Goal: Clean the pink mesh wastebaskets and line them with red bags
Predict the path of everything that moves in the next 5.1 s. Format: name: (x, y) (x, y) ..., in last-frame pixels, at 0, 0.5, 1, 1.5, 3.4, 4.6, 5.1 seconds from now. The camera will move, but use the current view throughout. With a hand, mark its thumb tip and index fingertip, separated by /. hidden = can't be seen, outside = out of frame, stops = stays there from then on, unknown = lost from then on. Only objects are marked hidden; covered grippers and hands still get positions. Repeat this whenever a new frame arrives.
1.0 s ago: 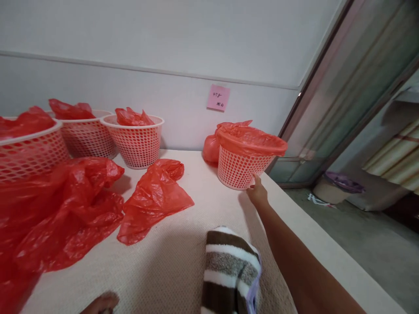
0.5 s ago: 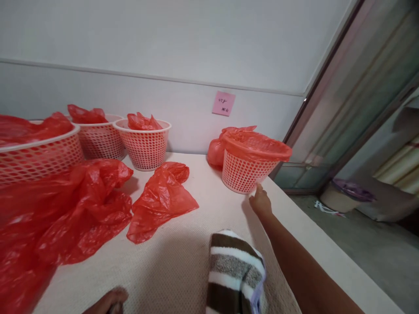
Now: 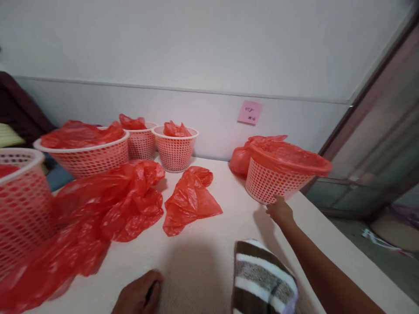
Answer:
small empty red plastic bag: (191, 201) (191, 201) (191, 201) (185, 182) (161, 181) (158, 196) (162, 202)
crumpled bunch of red plastic bags: (105, 214) (105, 214) (105, 214) (105, 214) (124, 213) (107, 205) (107, 205)
left hand: (160, 282)/(163, 291) (155, 284)/(161, 289) (176, 231)/(176, 211) (187, 202)/(186, 195) (108, 207)/(111, 207) (176, 182)/(173, 178) (177, 146)/(175, 141)
right hand: (271, 204)/(275, 196) (199, 255)/(193, 241) (201, 257)/(193, 245) stops

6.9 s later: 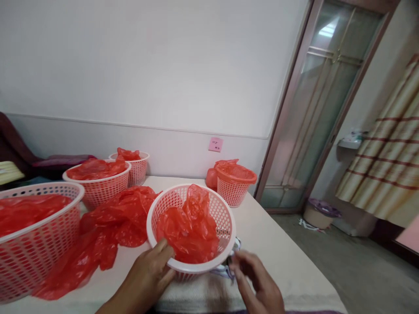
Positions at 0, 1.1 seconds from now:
pink mesh wastebasket: (191, 234) (180, 252)
filled red plastic bag: (189, 229) (194, 198)
right hand: (235, 269)/(232, 254) (225, 152)/(227, 150)

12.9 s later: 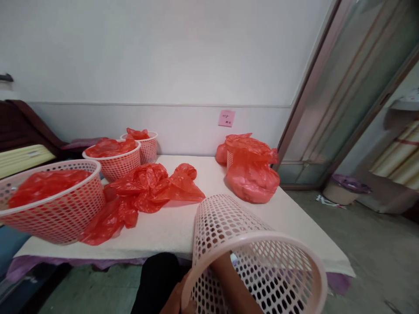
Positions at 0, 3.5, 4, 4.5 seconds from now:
pink mesh wastebasket: hidden (238, 252) (237, 254) (229, 250)

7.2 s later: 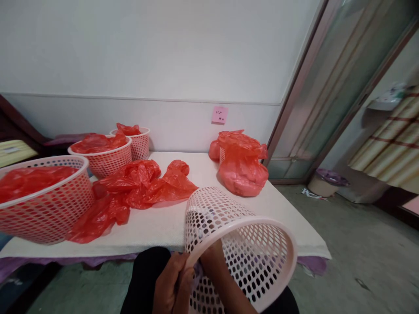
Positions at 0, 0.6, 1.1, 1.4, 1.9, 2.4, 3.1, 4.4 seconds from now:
pink mesh wastebasket: (230, 244) (230, 244) (229, 244) (227, 237) (219, 245) (222, 244) (217, 234) (214, 236)
striped cleaning cloth: hidden (197, 256) (198, 269) (208, 252) (206, 245) (201, 253) (194, 264) (187, 267)
left hand: (191, 267)/(195, 258) (176, 255)/(180, 246) (194, 221)/(190, 215) (190, 252)/(191, 269) (175, 240)/(171, 253) (190, 258)/(183, 271) (184, 212)/(178, 224) (181, 215)/(172, 230)

